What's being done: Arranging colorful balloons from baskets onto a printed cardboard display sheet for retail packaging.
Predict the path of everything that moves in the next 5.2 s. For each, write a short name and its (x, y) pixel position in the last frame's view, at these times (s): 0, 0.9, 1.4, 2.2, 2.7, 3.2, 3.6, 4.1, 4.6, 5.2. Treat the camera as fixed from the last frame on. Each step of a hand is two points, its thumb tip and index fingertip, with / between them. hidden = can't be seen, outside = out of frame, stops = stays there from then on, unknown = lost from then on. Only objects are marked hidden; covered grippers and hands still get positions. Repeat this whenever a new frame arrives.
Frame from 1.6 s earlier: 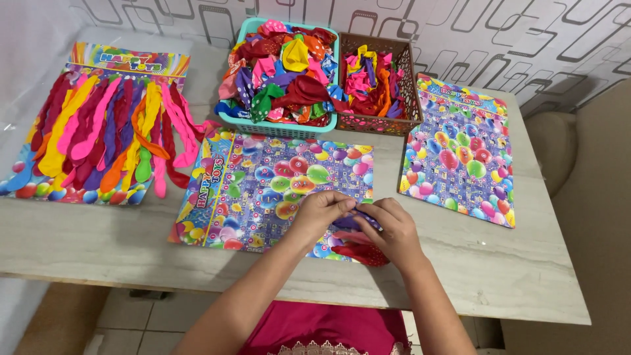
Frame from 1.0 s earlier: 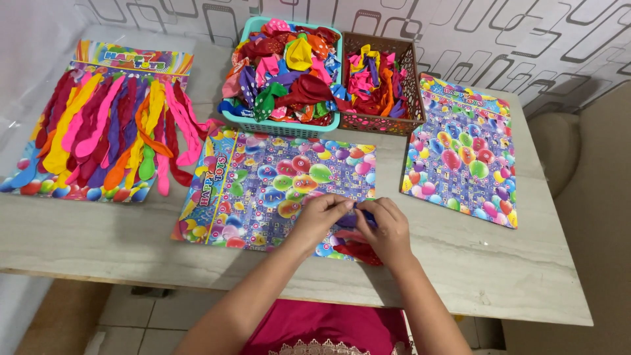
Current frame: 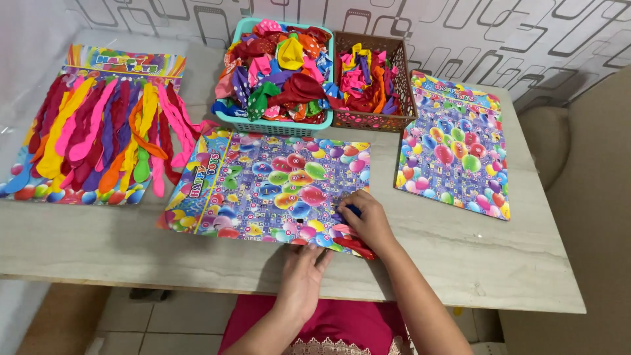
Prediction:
orange balloon with white print: hidden hidden hidden hidden hidden hidden (298, 109) (317, 128) (339, 150) (353, 187)
left hand: (313, 243)/(310, 231) (322, 236)/(316, 219) (324, 237)/(320, 223) (322, 252)/(325, 254) (332, 226)/(328, 199) (330, 219)/(323, 198) (312, 139)/(312, 125) (297, 110)/(293, 110) (341, 171)/(338, 168) (352, 193)/(352, 187)
right hand: (340, 208)/(340, 207) (337, 209)/(336, 205) (340, 211)/(337, 206) (382, 195)/(384, 191) (344, 236)/(343, 213) (343, 220)/(346, 202) (340, 126)/(345, 106) (324, 117)/(323, 112) (346, 140)/(344, 130) (352, 189)/(353, 184)

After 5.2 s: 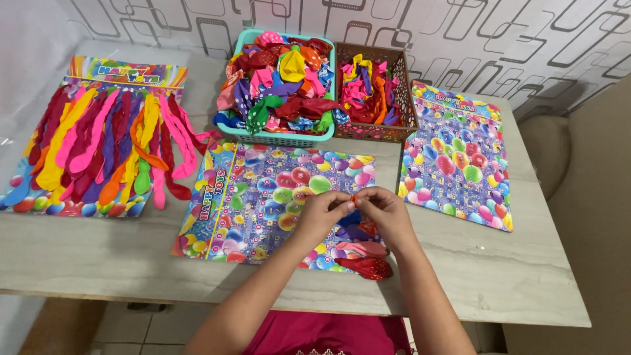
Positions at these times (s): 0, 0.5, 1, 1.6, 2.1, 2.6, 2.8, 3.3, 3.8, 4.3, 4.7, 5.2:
left hand: (354, 205)/(353, 198) (349, 204)/(351, 198) (345, 200)/(348, 197) (237, 207)/(221, 192) (216, 198)/(198, 183) (209, 207)/(207, 186) (205, 205)/(205, 186) (197, 207)/(209, 200) (192, 203)/(207, 194) (185, 194)/(205, 187) (169, 194)/(198, 185) (197, 216)/(202, 192)
right hand: (354, 201)/(354, 195) (356, 204)/(351, 200) (350, 209)/(347, 205) (353, 204)/(351, 201) (344, 210)/(342, 207) (346, 212)/(344, 210) (345, 215)/(342, 214) stops

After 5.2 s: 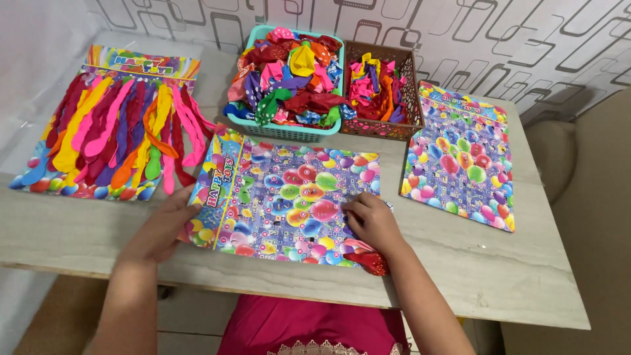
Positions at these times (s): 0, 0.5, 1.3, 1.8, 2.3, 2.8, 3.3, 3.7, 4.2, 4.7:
printed Happy Toys cardboard display sheet: (285, 201) (277, 198) (287, 186) (288, 185) (288, 185) (288, 185) (288, 185) (288, 185) (288, 185) (282, 187)
orange balloon with white print: hidden (351, 216) (359, 198) (357, 181) stops
dark red balloon: (309, 103) (309, 103) (309, 103) (309, 103) (332, 142) (356, 181) (347, 187) hidden hidden hidden
left hand: (205, 204)/(210, 182) (189, 220)/(192, 198) (222, 187)/(208, 160) (287, 121)/(287, 110) (341, 144)/(344, 142) (351, 188)/(351, 170) (343, 185)/(340, 172) (335, 171)/(340, 157) (333, 144)/(329, 141) (337, 140)/(338, 139)
right hand: (345, 211)/(344, 210) (349, 215)/(355, 214) (358, 204)/(363, 199) (373, 182)/(371, 179) (350, 154)/(359, 118) (353, 186)/(353, 178) (353, 191)/(347, 185) (354, 186)/(350, 182) (346, 193)/(345, 191) (344, 193)/(346, 190)

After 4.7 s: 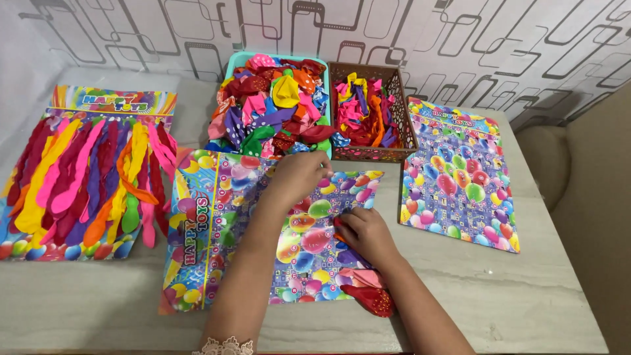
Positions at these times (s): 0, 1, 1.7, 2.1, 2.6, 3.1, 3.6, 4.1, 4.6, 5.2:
printed Happy Toys cardboard display sheet: (271, 230) (270, 235) (267, 234) (268, 232) (267, 233) (273, 252) (270, 282) (281, 274) stops
dark red balloon: hidden hidden hidden hidden hidden (350, 232) (353, 248) stops
green polka-dot balloon: (256, 140) (256, 140) (256, 140) (256, 140) (256, 140) (256, 140) (256, 140) (256, 140) (328, 192) (348, 233)
left hand: (327, 174)/(327, 172) (321, 172)/(324, 173) (324, 174)/(328, 175) (326, 175)/(330, 177) (324, 176)/(326, 176) (313, 180)/(317, 181) (326, 215)/(330, 198) (297, 173)/(299, 156) (320, 182)/(327, 176) (344, 224)/(351, 199)
right hand: (338, 225)/(340, 221) (338, 225)/(334, 224) (331, 223)/(332, 222) (333, 220)/(334, 217) (333, 223)/(335, 218) (346, 235)/(345, 225) (371, 223)/(375, 211) (366, 212)/(367, 207) (350, 216)/(346, 203) (354, 219)/(348, 212)

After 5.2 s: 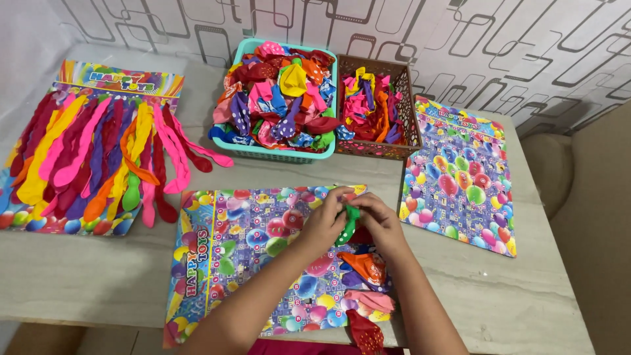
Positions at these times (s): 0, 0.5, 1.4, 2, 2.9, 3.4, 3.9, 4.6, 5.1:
printed Happy Toys cardboard display sheet: (278, 260) (274, 244) (272, 243) (272, 243) (271, 243) stops
green polka-dot balloon: (348, 223) (374, 199) (349, 207) (346, 208) hidden hidden hidden (332, 225) (338, 220)
left hand: (344, 216)/(352, 191) (358, 205)/(361, 191) (347, 212)/(349, 203) (344, 211)/(344, 194) (313, 187)/(310, 177) (315, 180)/(311, 177) (317, 182)/(312, 178) (312, 178)/(308, 175) (296, 175)/(302, 166)
right hand: (354, 211)/(349, 203) (393, 194)/(386, 180) (347, 214)/(352, 198) (347, 212)/(345, 209) (336, 224)/(336, 223) (330, 224)/(331, 223) (327, 223)/(331, 223) (339, 229)/(335, 217) (357, 214)/(357, 208)

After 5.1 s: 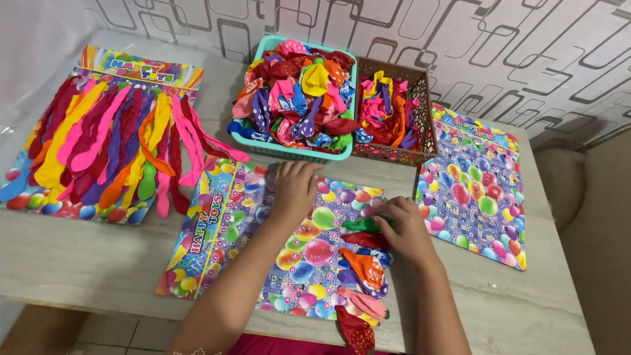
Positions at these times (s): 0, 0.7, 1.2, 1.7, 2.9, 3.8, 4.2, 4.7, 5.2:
purple polka-dot balloon: (307, 122) (357, 170) (384, 210) (362, 208) (367, 218) (354, 210) (357, 208) (361, 206) (364, 203)
left hand: (315, 176)/(322, 168) (351, 208)/(367, 194) (363, 214)/(364, 184) (349, 199)/(351, 192) (358, 211)/(350, 175) (330, 184)/(330, 174) (336, 184)/(334, 180) (338, 186)/(334, 181) (327, 196)/(334, 173)
right hand: (374, 219)/(374, 213) (384, 202)/(370, 186) (389, 205)/(387, 197) (375, 209)/(371, 199) (361, 219)/(361, 214) (352, 213)/(353, 212) (350, 212)/(350, 213) (349, 214)/(348, 213) (371, 210)/(368, 206)

